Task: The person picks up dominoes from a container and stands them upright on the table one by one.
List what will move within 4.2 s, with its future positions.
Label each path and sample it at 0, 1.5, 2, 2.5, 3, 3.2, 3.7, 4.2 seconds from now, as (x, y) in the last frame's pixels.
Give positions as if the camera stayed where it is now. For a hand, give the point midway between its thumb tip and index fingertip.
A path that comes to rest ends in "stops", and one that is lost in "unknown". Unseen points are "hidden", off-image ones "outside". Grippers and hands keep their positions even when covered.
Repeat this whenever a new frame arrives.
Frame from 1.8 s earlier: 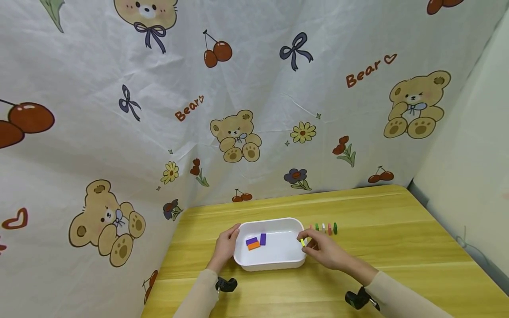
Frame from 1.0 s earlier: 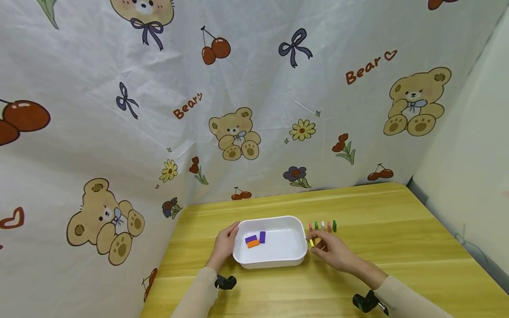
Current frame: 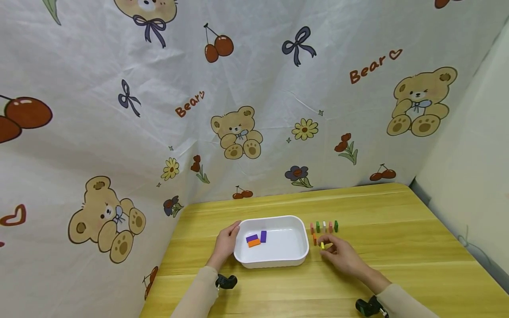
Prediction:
right hand: (323, 249) (323, 240) (323, 240) (323, 240) (325, 238) (327, 236) (308, 234) (293, 234)

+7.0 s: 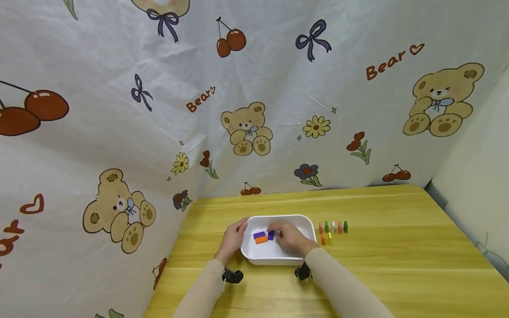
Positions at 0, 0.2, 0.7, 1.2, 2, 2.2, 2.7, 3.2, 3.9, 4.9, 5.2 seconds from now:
purple domino: (271, 235) (271, 237) (273, 239) (274, 240) (274, 237) (274, 236) (275, 230) (274, 230) (279, 234) (289, 237) (295, 239)
right hand: (276, 237) (275, 237) (275, 241) (274, 245) (275, 240) (276, 239) (275, 231) (274, 234) (278, 239) (291, 243) (296, 245)

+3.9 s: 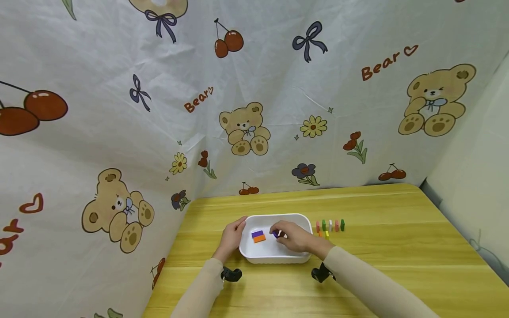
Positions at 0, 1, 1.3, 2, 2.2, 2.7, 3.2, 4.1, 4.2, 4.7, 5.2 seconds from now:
purple domino: (277, 233) (287, 235) (293, 238) (302, 238) (306, 238) (317, 237) (329, 235) stops
right hand: (276, 238) (288, 242) (294, 243) (303, 243) (306, 242) (318, 241) (329, 239) (337, 238) stops

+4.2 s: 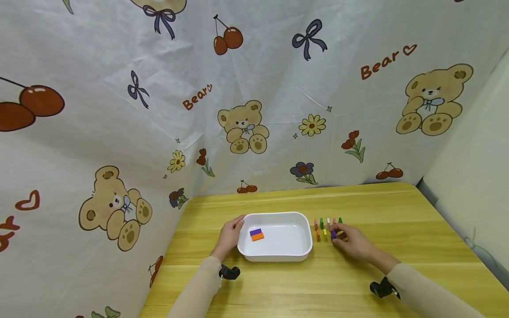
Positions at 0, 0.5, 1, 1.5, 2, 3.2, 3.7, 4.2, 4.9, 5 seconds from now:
right hand: (335, 238) (333, 237) (333, 236) (333, 230) (308, 232) (276, 234) (268, 235) (265, 236) (265, 240) (265, 241)

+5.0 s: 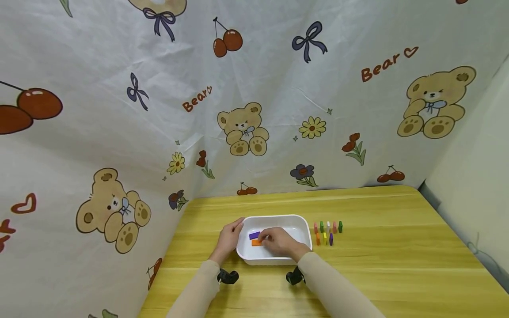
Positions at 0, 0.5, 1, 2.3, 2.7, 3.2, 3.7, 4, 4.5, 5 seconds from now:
orange domino: (257, 243) (258, 244) (259, 244) (260, 236) (265, 238) (271, 240) (281, 242) (286, 243) (294, 242) (304, 241)
right hand: (264, 243) (263, 244) (260, 248) (261, 241) (266, 242) (272, 246) (282, 248) (287, 248) (295, 247) (305, 246)

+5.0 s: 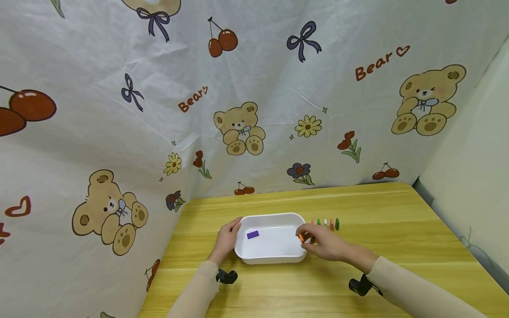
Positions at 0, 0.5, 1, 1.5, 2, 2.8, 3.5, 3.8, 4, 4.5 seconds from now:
orange domino: (301, 238) (311, 240) (332, 236) (336, 234) (336, 236) (334, 235) (334, 234) (334, 234) (334, 234) hidden
right hand: (303, 244) (312, 245) (331, 241) (337, 238) (337, 240) (335, 239) (334, 234) (329, 231) (325, 231) (309, 236)

